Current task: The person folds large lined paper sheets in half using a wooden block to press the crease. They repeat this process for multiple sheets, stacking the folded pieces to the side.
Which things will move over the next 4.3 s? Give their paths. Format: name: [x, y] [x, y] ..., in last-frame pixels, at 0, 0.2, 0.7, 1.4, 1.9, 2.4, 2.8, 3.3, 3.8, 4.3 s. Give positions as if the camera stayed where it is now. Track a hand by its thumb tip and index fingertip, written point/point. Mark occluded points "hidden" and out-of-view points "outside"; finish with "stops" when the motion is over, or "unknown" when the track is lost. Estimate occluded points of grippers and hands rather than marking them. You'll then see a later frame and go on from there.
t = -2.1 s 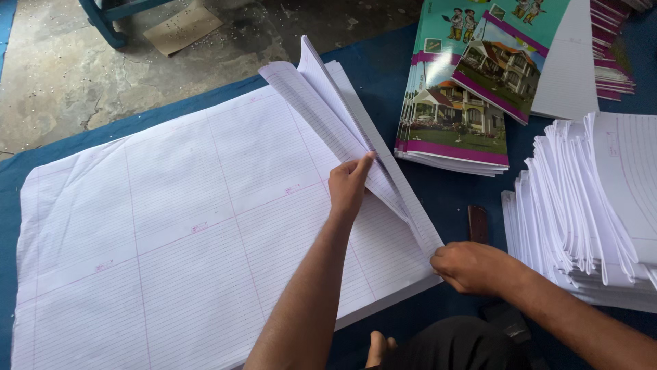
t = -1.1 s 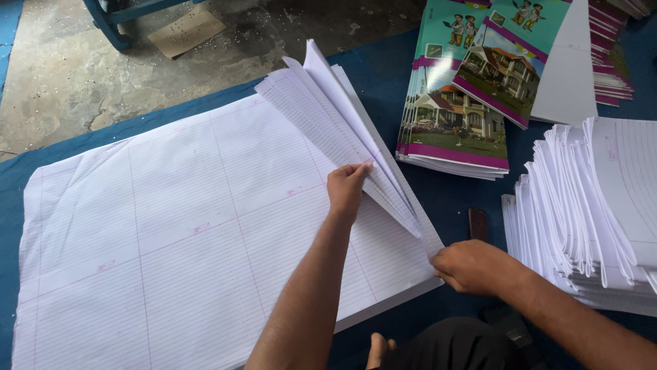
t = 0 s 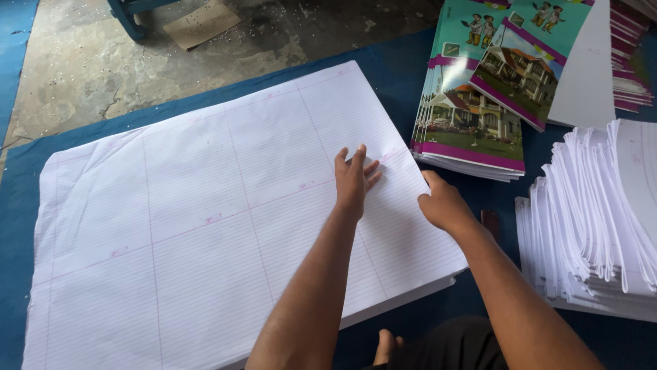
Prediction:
bunch of large lined paper sheets: [249, 210] [251, 205] [259, 209] [265, 213] [264, 210] [258, 205] [266, 200] stops
left hand: [362, 146]/[344, 151] [384, 166]/[397, 167] [353, 285]/[368, 302] [282, 324]/[295, 317] outside/[93, 364] [13, 318]/[51, 331] [55, 249]/[51, 252] [60, 234]/[55, 245] [49, 259]/[46, 264] [56, 285]/[55, 288]
right hand: [422, 198]/[424, 173] [423, 192]/[420, 169] [427, 192]/[423, 177] [433, 203]/[433, 194] [438, 203]/[443, 190] [421, 185]/[432, 177] [408, 131]/[420, 125] [392, 138]/[411, 132] [428, 152]/[432, 157] [441, 159]/[445, 167]

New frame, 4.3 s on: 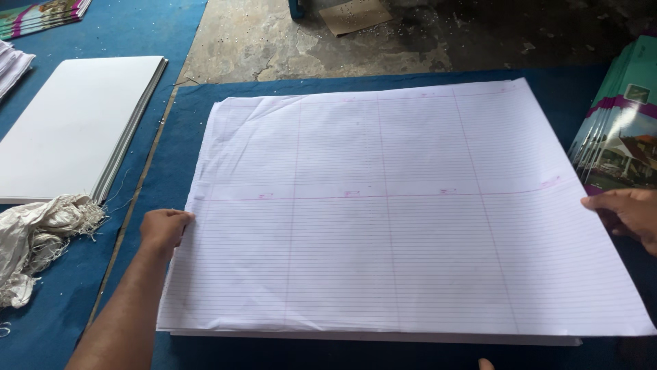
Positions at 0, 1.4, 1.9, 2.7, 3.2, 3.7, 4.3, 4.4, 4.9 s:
bunch of large lined paper sheets: [387, 196] [391, 204] [375, 209] [362, 206] [361, 209] [359, 208] [368, 208] stops
left hand: [192, 216]/[189, 219] [273, 220]/[271, 211] [306, 210]/[289, 215] [271, 214]/[269, 216] [264, 214]/[265, 215] [258, 220]/[247, 204] [282, 216]/[280, 219] [299, 221]/[283, 223] [317, 239]/[293, 228]
right hand: [586, 207]/[585, 218] [361, 214]/[368, 221] [301, 224]/[309, 237] [421, 184]/[437, 168] [426, 202]/[449, 184] [430, 198]/[438, 174] [428, 204]/[437, 180] [445, 196]/[454, 179] [608, 269]/[616, 271]

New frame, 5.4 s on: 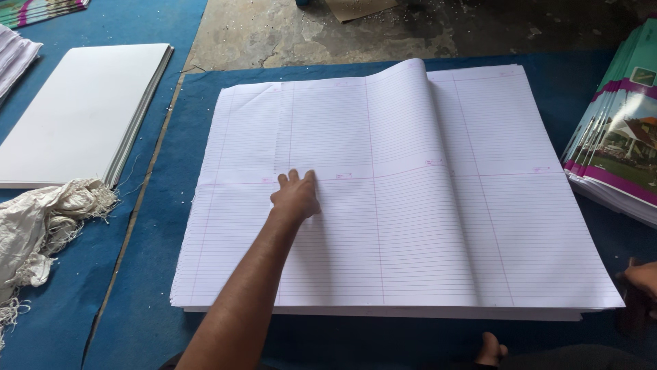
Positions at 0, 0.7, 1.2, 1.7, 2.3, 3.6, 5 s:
dark brown wooden block: [634, 303] [633, 173] [503, 194] [506, 206] [442, 226] [427, 102] [434, 130]
left hand: [313, 208]/[312, 174] [309, 202]/[334, 174] [344, 217]/[334, 177] [351, 225]/[331, 178] [352, 223]/[332, 178] [346, 221]/[329, 176] [347, 220]/[329, 173]
right hand: [604, 275]/[610, 280] [607, 185]/[608, 182] [524, 193]/[505, 188] [505, 216]/[520, 208] [465, 238]/[440, 212] [440, 115]/[435, 95] [444, 141]/[436, 119]

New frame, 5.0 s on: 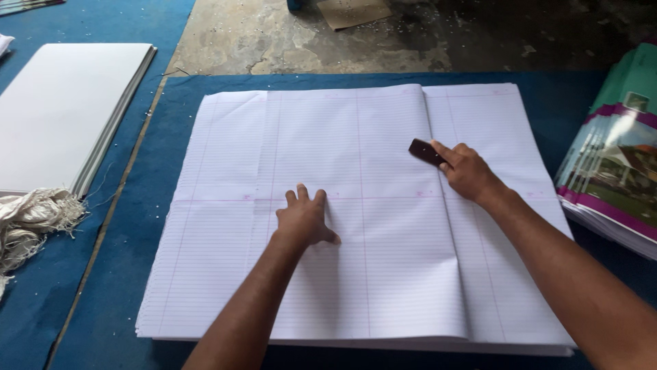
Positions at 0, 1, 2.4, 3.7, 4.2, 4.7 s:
bunch of large lined paper sheets: [359, 203] [357, 207] [362, 205] [360, 212] [349, 209] [336, 209]
dark brown wooden block: [432, 156] [453, 277] [519, 225] [510, 231] stops
left hand: [338, 247]/[321, 195] [338, 247]/[319, 196] [341, 247]/[322, 195] [278, 215]/[283, 215] [281, 215]/[285, 213] [293, 212]/[285, 212]
right hand: [441, 165]/[434, 142] [467, 284]/[437, 258] [515, 224]/[520, 197] [422, 184]/[424, 189] [380, 214]/[384, 185] [343, 217]/[359, 180]

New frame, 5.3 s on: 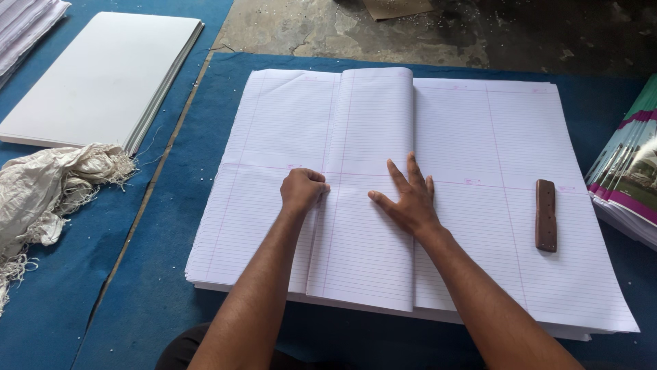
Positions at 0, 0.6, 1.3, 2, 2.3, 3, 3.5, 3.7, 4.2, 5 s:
dark brown wooden block: [546, 215] [546, 215] [546, 215] [546, 215] [546, 215] [536, 213] [498, 185] [432, 177] [412, 201] [409, 141]
left hand: [327, 186]/[323, 183] [327, 187]/[323, 183] [328, 180]/[321, 183] [332, 179]/[338, 177] [331, 182]/[336, 175] [350, 212]/[350, 170] [349, 211]/[353, 165] [351, 209]/[357, 163] [349, 210]/[350, 158] [346, 207]/[347, 157]
right hand: [369, 195]/[391, 163] [367, 202]/[389, 165] [366, 203]/[389, 165] [374, 196]/[391, 163] [467, 169]/[470, 151] [526, 203]/[548, 199] [498, 199]/[496, 191] [444, 183]/[426, 161] [417, 212]/[404, 193] [416, 152]/[405, 136]

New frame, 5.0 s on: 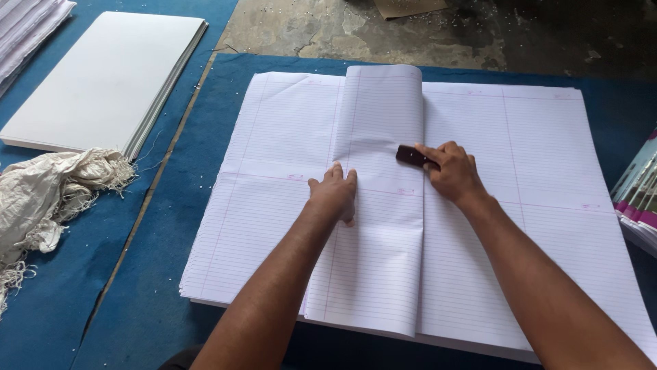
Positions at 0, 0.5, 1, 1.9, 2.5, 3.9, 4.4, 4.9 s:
dark brown wooden block: [421, 158] [418, 123] [422, 96] [420, 129] [418, 189] [426, 342] [460, 289] [625, 264]
left hand: [350, 223]/[353, 169] [348, 224]/[351, 169] [348, 223]/[352, 167] [349, 223]/[351, 167] [340, 210]/[345, 208] [341, 216]/[343, 213] [342, 214]/[344, 211] [440, 259]/[403, 218]
right hand: [427, 166]/[416, 148] [421, 133]/[418, 114] [424, 108]/[431, 89] [423, 140]/[424, 120] [420, 196]/[414, 173] [434, 341]/[409, 318] [460, 293]/[443, 270] [610, 261]/[610, 243]

